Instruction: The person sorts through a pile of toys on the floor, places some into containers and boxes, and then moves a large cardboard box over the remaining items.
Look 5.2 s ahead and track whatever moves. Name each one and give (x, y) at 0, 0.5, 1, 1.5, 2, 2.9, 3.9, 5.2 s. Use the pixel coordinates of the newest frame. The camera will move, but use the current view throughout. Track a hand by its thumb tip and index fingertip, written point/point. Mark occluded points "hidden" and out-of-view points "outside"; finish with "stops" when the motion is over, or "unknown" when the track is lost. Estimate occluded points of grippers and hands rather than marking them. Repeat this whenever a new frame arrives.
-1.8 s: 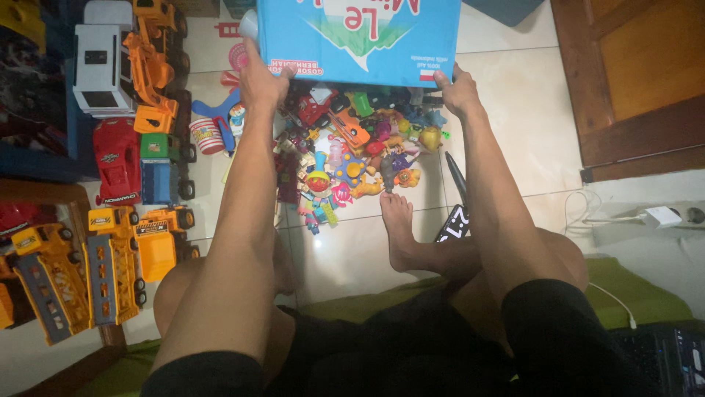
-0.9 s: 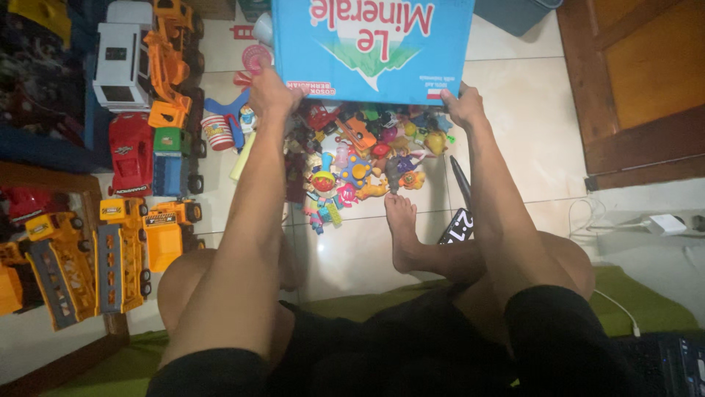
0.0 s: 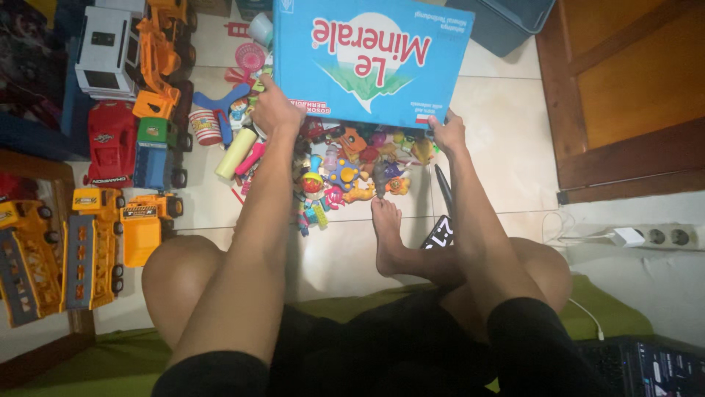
blue Le Minerale cardboard box: (370, 63) (370, 80) (370, 95) (370, 105) (368, 111) stops
left hand: (299, 108)/(261, 79) (301, 129)/(263, 102) (302, 147)/(257, 113) (304, 158)/(258, 126) (301, 164)/(265, 145) (299, 176)/(267, 164) (298, 186)/(271, 165) (275, 173)/(286, 172)
right hand: (432, 117)/(434, 108) (432, 135)/(439, 123) (431, 148)/(436, 137) (430, 158)/(436, 147) (428, 164)/(434, 154) (423, 172)/(429, 163) (437, 170)/(429, 167) (446, 168)/(427, 162)

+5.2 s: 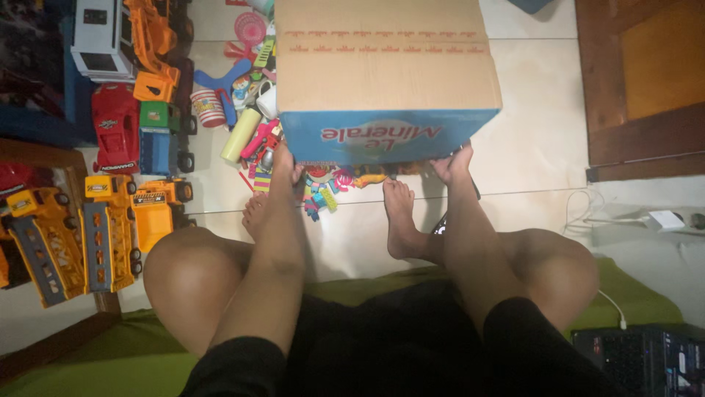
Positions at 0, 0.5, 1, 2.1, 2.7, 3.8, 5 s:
blue Le Minerale cardboard box: (386, 79) (386, 80) (390, 75) (392, 70) (391, 68) (399, 69) (393, 68)
left hand: (287, 137)/(298, 137) (282, 133)/(296, 132) (282, 125)/(296, 124) (278, 120)/(293, 120) (278, 121)/(293, 117) (287, 123)/(296, 128) (279, 121)/(292, 120)
right hand: (463, 135)/(442, 130) (456, 131)/(437, 121) (459, 127)/(442, 120) (461, 124)/(445, 115) (463, 127)/(442, 119) (463, 139)/(441, 131) (454, 140)/(436, 128)

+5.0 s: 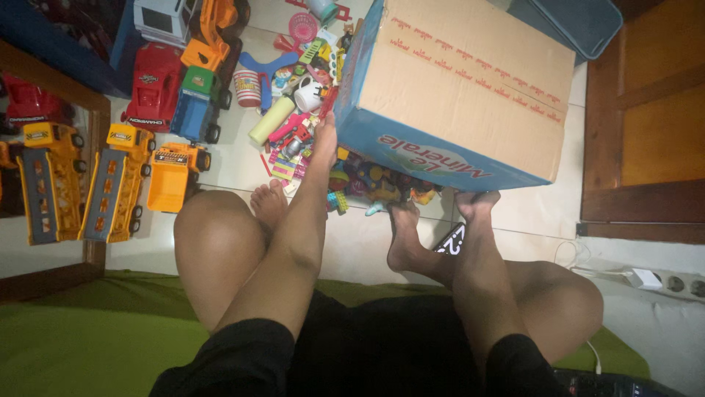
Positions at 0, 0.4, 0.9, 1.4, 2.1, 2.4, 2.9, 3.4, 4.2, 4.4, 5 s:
blue Le Minerale cardboard box: (454, 94) (447, 92) (464, 93) (496, 91) (524, 57) (515, 54) (524, 14) (479, 20) outside outside outside
left hand: (329, 112)/(340, 115) (326, 120)/(335, 124) (339, 113)/(348, 121) (362, 89)/(371, 94) (376, 58)/(390, 56) (367, 59)/(382, 57) (400, 82)/(400, 82) (407, 53)/(404, 58) (415, 34)/(404, 13) (383, 42)/(371, 25) (377, 49)/(354, 30)
right hand: (492, 176)/(477, 161) (491, 172)/(478, 162) (502, 175)/(488, 159) (522, 174)/(511, 153) (540, 122)/(532, 102) (517, 113)/(512, 95) outside outside outside outside outside

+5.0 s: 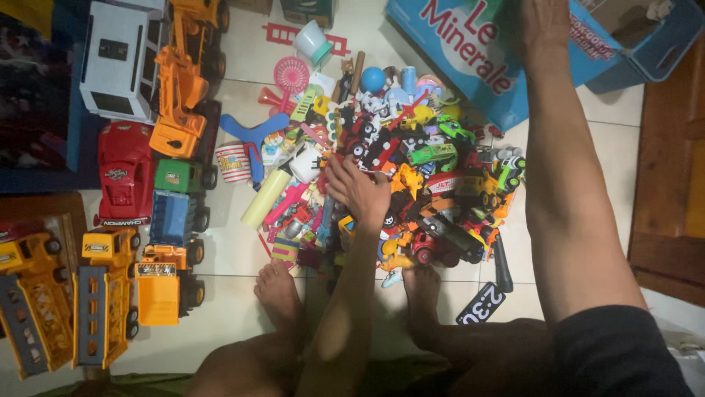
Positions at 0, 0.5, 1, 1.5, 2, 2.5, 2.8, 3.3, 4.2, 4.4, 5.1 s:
blue Le Minerale cardboard box: (518, 50) (497, 36) (470, 25) (462, 20) (455, 74) stops
left hand: (377, 173)/(348, 156) (376, 172)/(349, 156) (375, 174)/(349, 157) (374, 173)/(347, 157) (371, 182)/(352, 170) (369, 235)/(345, 211) (371, 248)/(351, 219) (407, 234)/(398, 204) (405, 202)/(386, 180) (395, 199)/(378, 180) (367, 188)/(341, 170)
right hand: (519, 12)/(523, 6) (489, 49)/(497, 14) (484, 15)/outside (438, 52)/(475, 7) (494, 150)/(499, 126) (507, 227)/(520, 194) (425, 259)/(436, 219) (428, 235)/(442, 200) (420, 205)/(427, 178) (410, 200)/(418, 173) (393, 181)/(401, 151)

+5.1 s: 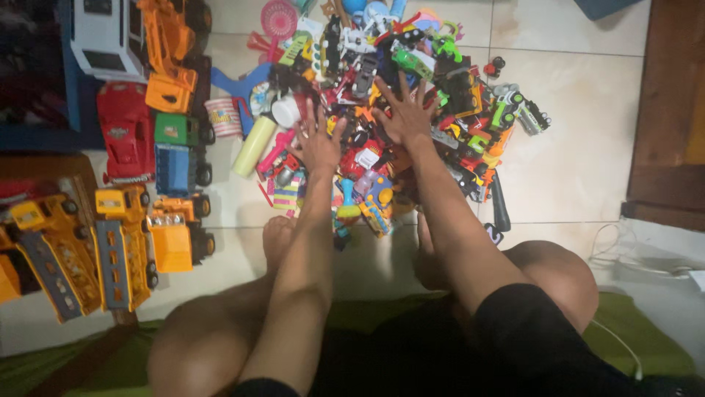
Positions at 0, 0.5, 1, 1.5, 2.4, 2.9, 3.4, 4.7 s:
pile of small colorful toys: (374, 110) (377, 118) (385, 125) (386, 132) (376, 129) (368, 120) (379, 113) (376, 106)
left hand: (345, 122)/(319, 106) (378, 143)/(364, 117) (390, 185)/(387, 155) (370, 194)/(355, 147) (365, 168)/(351, 126) (351, 116)/(335, 94) (376, 66)/(372, 30) (372, 70)/(366, 33)
right hand: (370, 112)/(377, 79) (395, 139)/(407, 107) (405, 194)/(418, 154) (408, 197)/(425, 157) (405, 173)/(417, 145) (402, 132)/(411, 126) (384, 50)/(385, 24) (387, 74)/(402, 30)

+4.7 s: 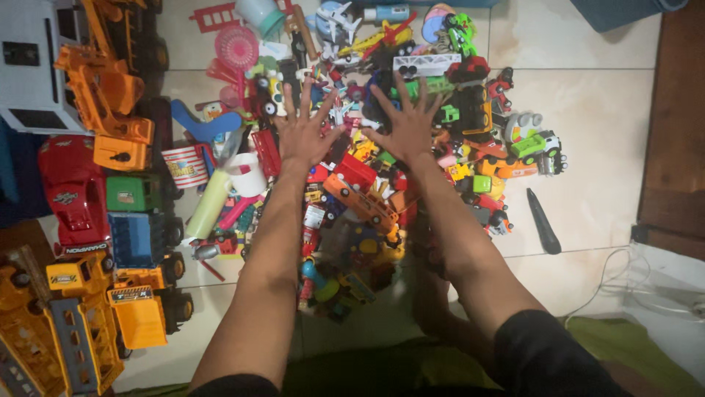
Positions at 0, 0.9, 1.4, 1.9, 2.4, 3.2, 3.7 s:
pile of small colorful toys: (358, 149) (359, 143) (375, 147) (376, 147) (384, 148) (371, 178) (380, 203)
left hand: (344, 130)/(334, 91) (329, 119)/(307, 79) (341, 129)/(308, 85) (331, 142)/(301, 116) (336, 138)/(311, 103) (307, 228)/(272, 212) (306, 293)/(281, 281)
right hand: (361, 133)/(372, 87) (384, 108)/(403, 65) (371, 118)/(386, 87) (409, 133)/(434, 105) (419, 141)/(437, 94) (415, 213)/(456, 193) (366, 303)/(378, 276)

